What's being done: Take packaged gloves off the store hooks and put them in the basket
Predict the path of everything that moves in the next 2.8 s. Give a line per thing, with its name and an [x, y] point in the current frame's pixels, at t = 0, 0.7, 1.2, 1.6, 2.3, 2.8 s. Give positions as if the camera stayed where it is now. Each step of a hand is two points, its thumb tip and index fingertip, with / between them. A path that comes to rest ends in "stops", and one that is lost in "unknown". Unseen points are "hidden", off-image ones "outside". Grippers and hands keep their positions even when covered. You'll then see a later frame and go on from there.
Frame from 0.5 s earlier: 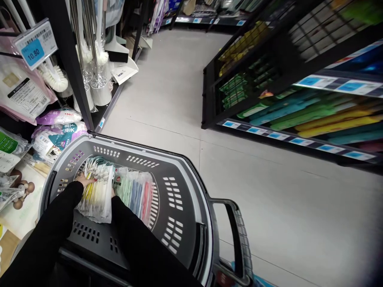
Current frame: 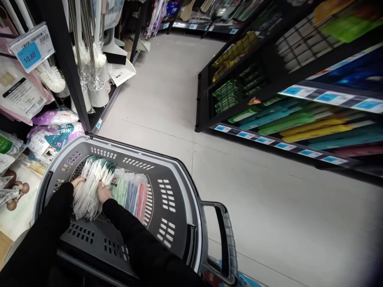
left hand: [87, 178]/[87, 180] [89, 178]/[81, 172] [93, 190]/[85, 178] [92, 206]/[88, 190] [97, 203]/[95, 196] [85, 183]/[78, 176]
right hand: [99, 182]/[104, 187] [102, 188]/[110, 179] [106, 189]/[113, 180] unknown

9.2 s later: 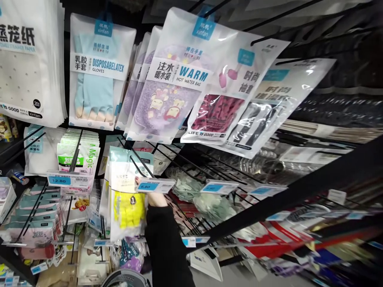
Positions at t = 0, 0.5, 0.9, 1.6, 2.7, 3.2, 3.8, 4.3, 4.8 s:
stack of yellow latex glove packets: hidden [132, 249] outside [106, 269] [94, 245] [94, 263] outside [118, 281] [100, 254]
yellow latex glove packet: hidden hidden hidden hidden outside outside [167, 258] hidden hidden

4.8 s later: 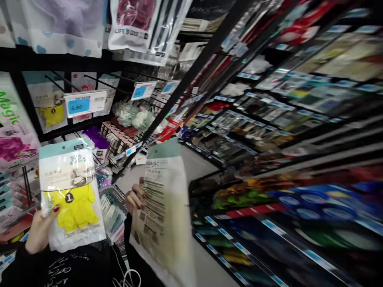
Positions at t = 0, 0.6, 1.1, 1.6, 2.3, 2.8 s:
stack of yellow latex glove packets: [71, 195] [74, 195] [80, 204] [92, 204] [71, 198] [68, 192]
yellow latex glove packet: [163, 211] [161, 191] [132, 181] hidden hidden hidden
yellow latex glove packet: hidden hidden hidden hidden [106, 194] [178, 216]
left hand: [63, 212]/[60, 202] [66, 208]/[62, 200] [67, 215]/[68, 210] [74, 215]/[81, 207] [70, 214]/[79, 211] [60, 208]/[58, 199]
right hand: [140, 180]/[129, 176] [133, 174]/[128, 172] [142, 175]/[139, 179] [122, 186]/[114, 180] [121, 188]/[120, 187] [174, 195]/[147, 188]

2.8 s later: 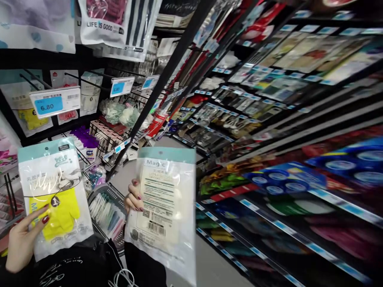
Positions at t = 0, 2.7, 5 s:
stack of yellow latex glove packets: [55, 198] [96, 231] [87, 233]
left hand: [46, 217]/[44, 207] [86, 230]/[85, 232] [82, 234]/[82, 231]
right hand: [159, 189]/[133, 185] [109, 231]/[106, 225] unknown

